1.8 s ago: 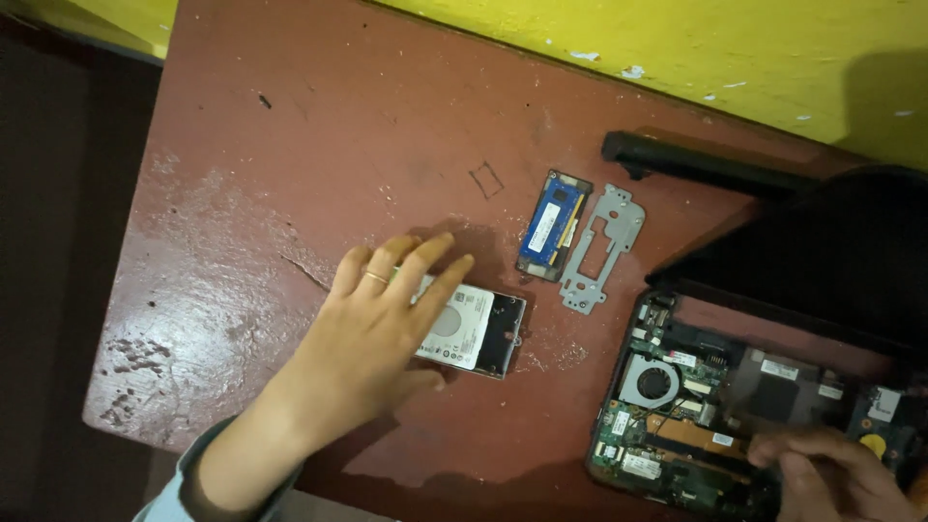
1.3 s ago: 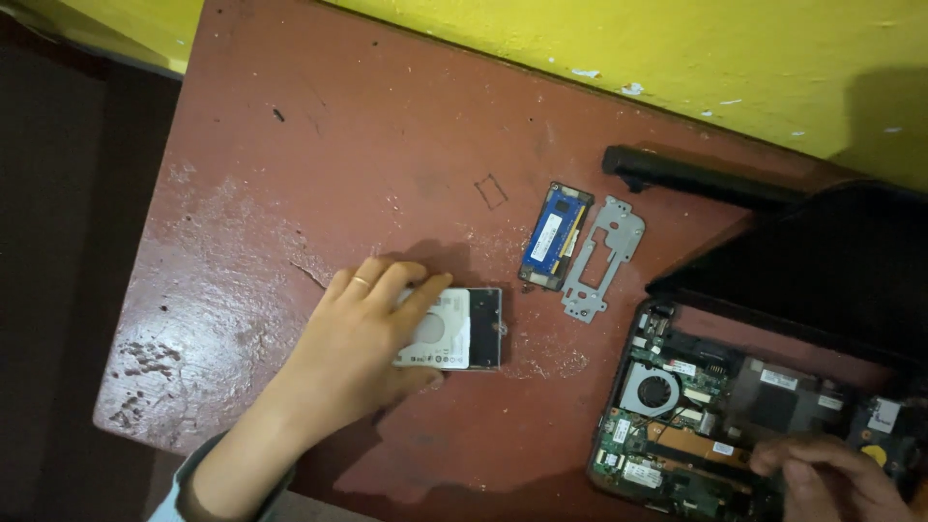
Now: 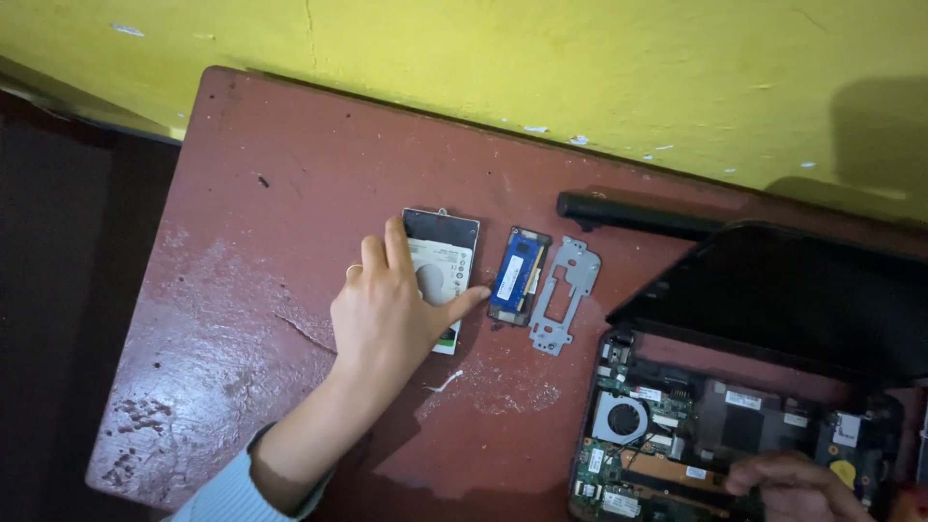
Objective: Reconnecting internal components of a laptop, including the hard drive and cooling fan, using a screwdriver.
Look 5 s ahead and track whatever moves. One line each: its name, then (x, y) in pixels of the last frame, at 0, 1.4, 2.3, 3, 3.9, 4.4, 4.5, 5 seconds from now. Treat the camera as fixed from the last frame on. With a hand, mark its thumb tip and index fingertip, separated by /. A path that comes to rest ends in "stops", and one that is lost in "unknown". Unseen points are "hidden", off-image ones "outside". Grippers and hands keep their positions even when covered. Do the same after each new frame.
yellow coin cell battery: (841, 473) (823, 485) outside outside (434, 282) stops
left hand: (486, 293)/(389, 225) outside/(731, 417) outside/(728, 419) outside (434, 281)/(410, 298) (637, 473)/(633, 434) (652, 470)/(625, 450) (644, 473)/(646, 462)
right hand: (823, 492)/(754, 467) (829, 510)/(829, 480) outside/(917, 508) outside (772, 473)/(772, 463) outside/(918, 518) outside outside

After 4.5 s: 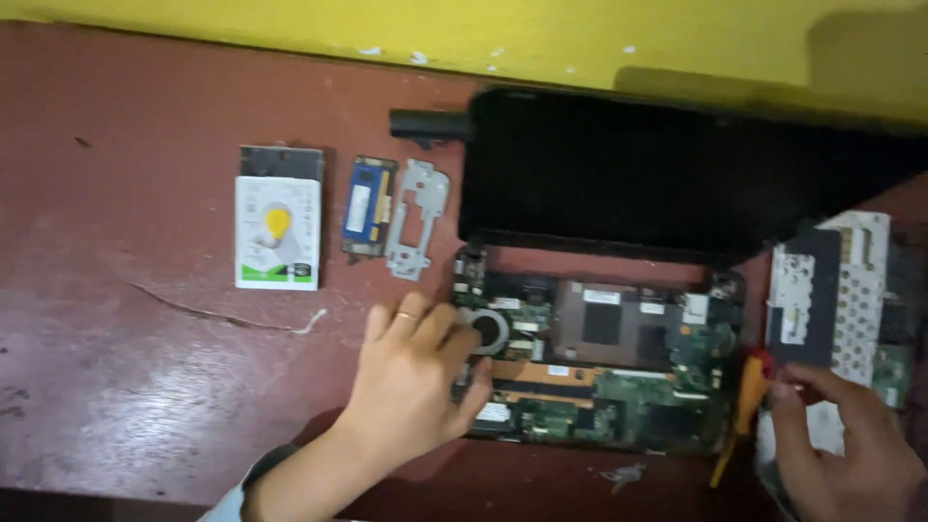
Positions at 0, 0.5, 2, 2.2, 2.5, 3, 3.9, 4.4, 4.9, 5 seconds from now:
orange screwdriver with red cap: (747, 403) (742, 400) (565, 422) (528, 413) (530, 399) (531, 409) (523, 424) (522, 431) (513, 428) (513, 416)
left hand: (490, 362)/(468, 349) (495, 370)/(496, 359) (501, 432)/(520, 394) (503, 439)/(521, 397) (473, 403)/(484, 371) (535, 430)/(542, 386) (514, 420)/(537, 403) (514, 426)/(529, 410) (510, 416)/(527, 403) (521, 407)/(519, 392)
right hand: (785, 387)/(795, 366) (737, 400)/(776, 364) (560, 432)/(566, 421) (540, 463)/(531, 405) (547, 438)/(523, 429) (530, 441)/(517, 402) (539, 447)/(515, 407) (527, 458)/(505, 401) (531, 456)/(496, 416) (515, 478)/(500, 419)

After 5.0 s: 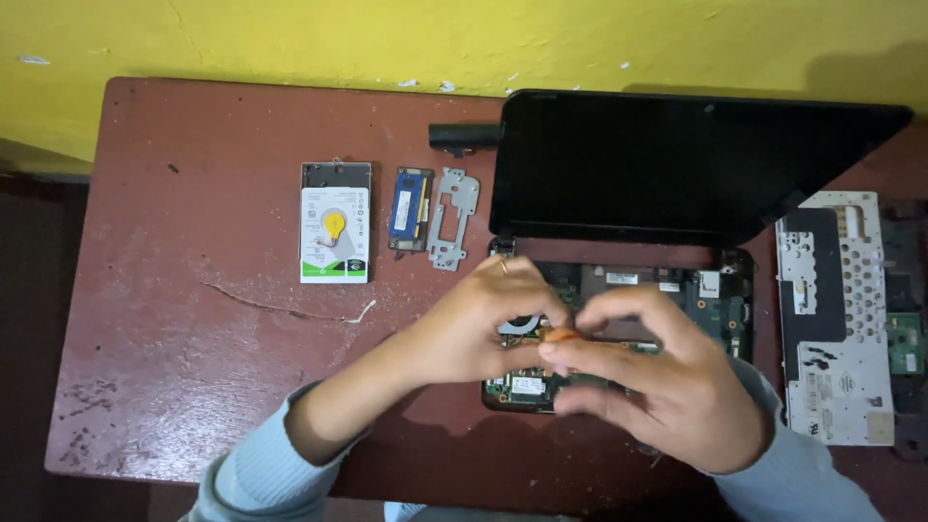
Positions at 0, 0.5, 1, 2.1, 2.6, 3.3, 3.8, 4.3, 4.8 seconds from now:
orange screwdriver with red cap: (560, 345) (573, 359) (563, 343) (564, 340) (574, 340) (597, 341) (669, 307) (639, 309) (582, 321)
left hand: (563, 356)/(560, 340) (556, 365)/(564, 344) (561, 360)/(556, 337) (560, 363)/(562, 327) (563, 357)/(551, 324) (524, 343)/(543, 321) (432, 319)/(427, 316) (387, 311)/(389, 316) (398, 306)/(394, 304)
right hand: (564, 404)/(550, 345) (592, 383)/(545, 324) (553, 392)/(548, 317) (550, 382)/(553, 307) (547, 374)/(551, 298) (579, 356)/(587, 299) (665, 318)/(711, 256) (615, 311)/(631, 301) (582, 343)/(591, 297)

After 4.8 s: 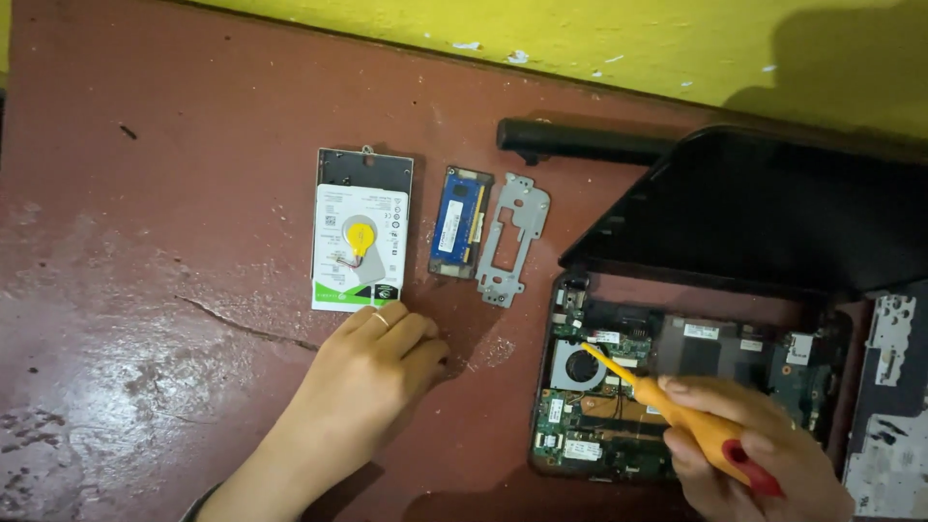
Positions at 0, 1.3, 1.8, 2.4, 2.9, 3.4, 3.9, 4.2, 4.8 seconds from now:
orange screwdriver with red cap: (692, 423) (644, 418) (665, 415) (672, 419) (669, 422) (681, 425) (686, 426) (682, 420) (678, 421)
left hand: (441, 356)/(436, 352) (572, 474)/(578, 418) (649, 429)/(680, 399) (643, 401)/(681, 395) (626, 415)/(676, 385) (647, 441)/(686, 394) (630, 432)/(699, 360) (639, 411)/(675, 370) (646, 413)/(674, 397)
right hand: (681, 443)/(716, 404) (686, 478)/(624, 477) (680, 489)/(669, 415) (688, 447)/(679, 401) (695, 460)/(684, 427) (694, 457)/(702, 416) (701, 452)/(701, 409) (666, 475)/(673, 439) (684, 473)/(667, 449)

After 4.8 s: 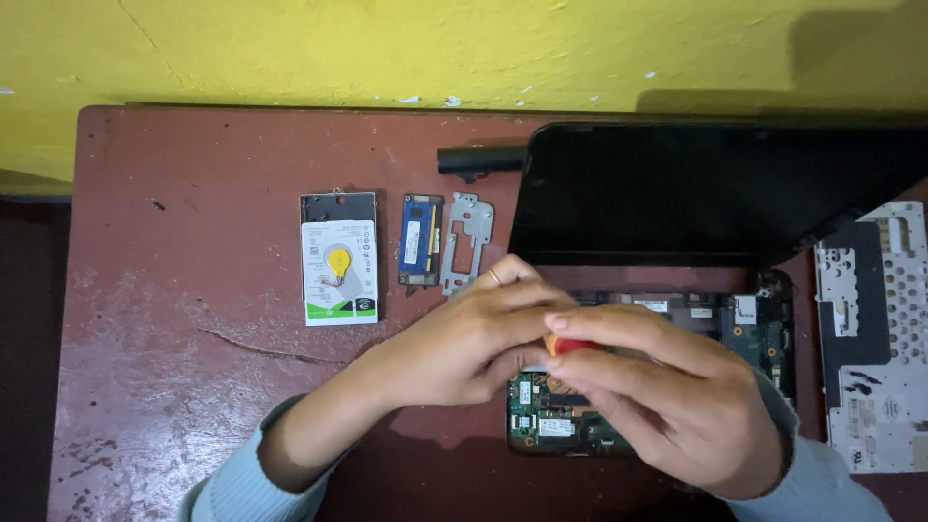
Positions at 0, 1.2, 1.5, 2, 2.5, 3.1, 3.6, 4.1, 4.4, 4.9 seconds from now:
orange screwdriver with red cap: (560, 344) (569, 351) (567, 354) (572, 350) (572, 360) (580, 349) (570, 351) (592, 351) (576, 353) (582, 360)
left hand: (558, 354)/(576, 335) (571, 380)/(577, 328) (572, 367)/(570, 333) (563, 357)/(554, 329) (567, 367)/(557, 333) (564, 355)/(568, 331) (568, 366)/(560, 320) (513, 342)/(530, 318) stops
right hand: (570, 384)/(552, 366) (583, 374)/(569, 327) (562, 408)/(579, 326) (573, 404)/(582, 331) (565, 398)/(574, 334) (584, 370)/(571, 323) (550, 390)/(560, 317) (577, 380)/(593, 317) (555, 386)/(560, 321) (559, 394)/(574, 329)

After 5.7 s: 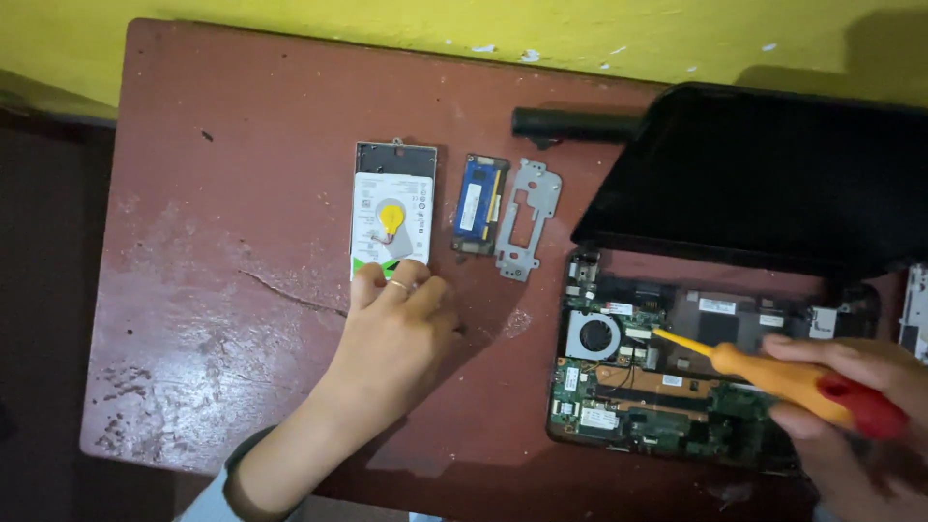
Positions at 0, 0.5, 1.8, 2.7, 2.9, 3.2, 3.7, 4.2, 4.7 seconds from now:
orange screwdriver with red cap: (783, 381) hidden (884, 416) stops
silver cooling fan: (593, 336) (593, 336) (593, 336) (593, 353) (596, 352) (602, 356) (594, 368) (646, 348) (587, 405)
left hand: (463, 325)/(437, 337) (529, 365)/(520, 341) (576, 416)/(586, 381) (554, 413)/(574, 383) (552, 410)/(576, 382) (554, 410)/(575, 383) (556, 413)/(578, 386) (554, 421)/(574, 399) (570, 444)/(562, 389)

